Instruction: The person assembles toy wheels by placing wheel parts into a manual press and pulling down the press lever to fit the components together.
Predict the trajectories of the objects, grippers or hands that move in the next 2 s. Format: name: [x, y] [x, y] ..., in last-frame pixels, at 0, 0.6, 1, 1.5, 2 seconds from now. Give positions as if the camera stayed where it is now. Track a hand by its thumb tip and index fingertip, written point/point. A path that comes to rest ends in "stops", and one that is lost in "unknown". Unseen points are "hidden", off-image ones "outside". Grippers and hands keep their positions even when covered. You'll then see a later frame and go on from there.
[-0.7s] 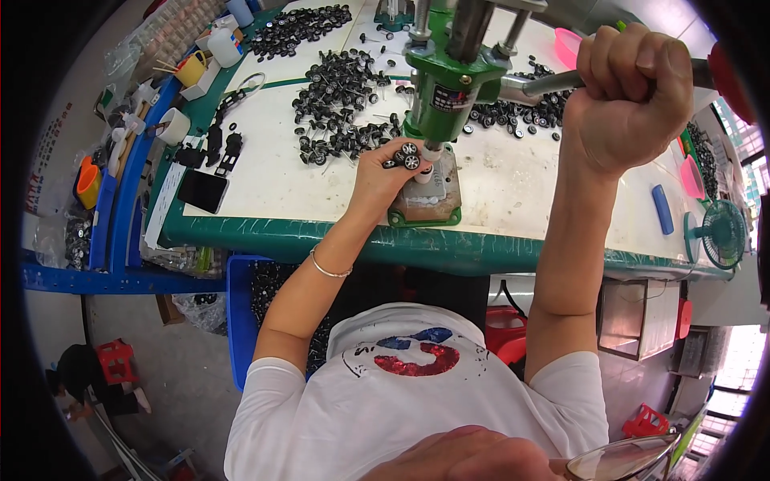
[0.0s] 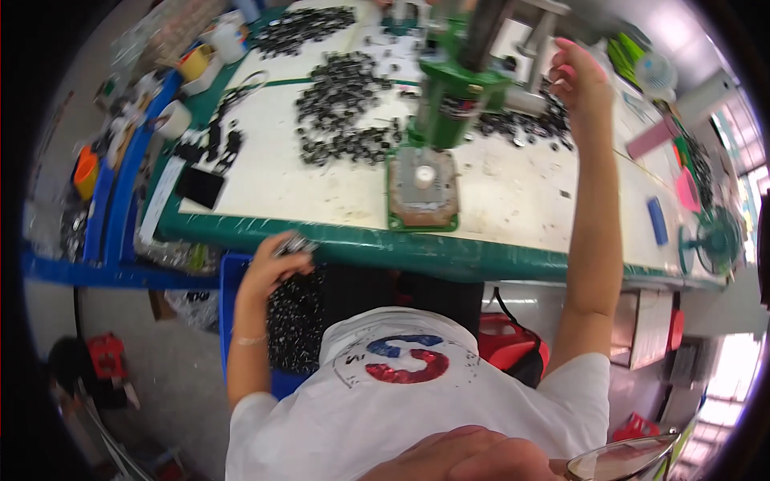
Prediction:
small black toy wheel: hidden [556, 146] [501, 150] [459, 151] [425, 170]
left hand: [308, 256]/[306, 248] [304, 256]/[309, 241] [359, 171]/[361, 160] [361, 159]/[348, 162] [355, 163]/[349, 163]
right hand: [570, 53]/[553, 48] [556, 151]/[557, 144] [505, 157]/[504, 146] [459, 163]/[461, 148] [425, 182]/[428, 164]

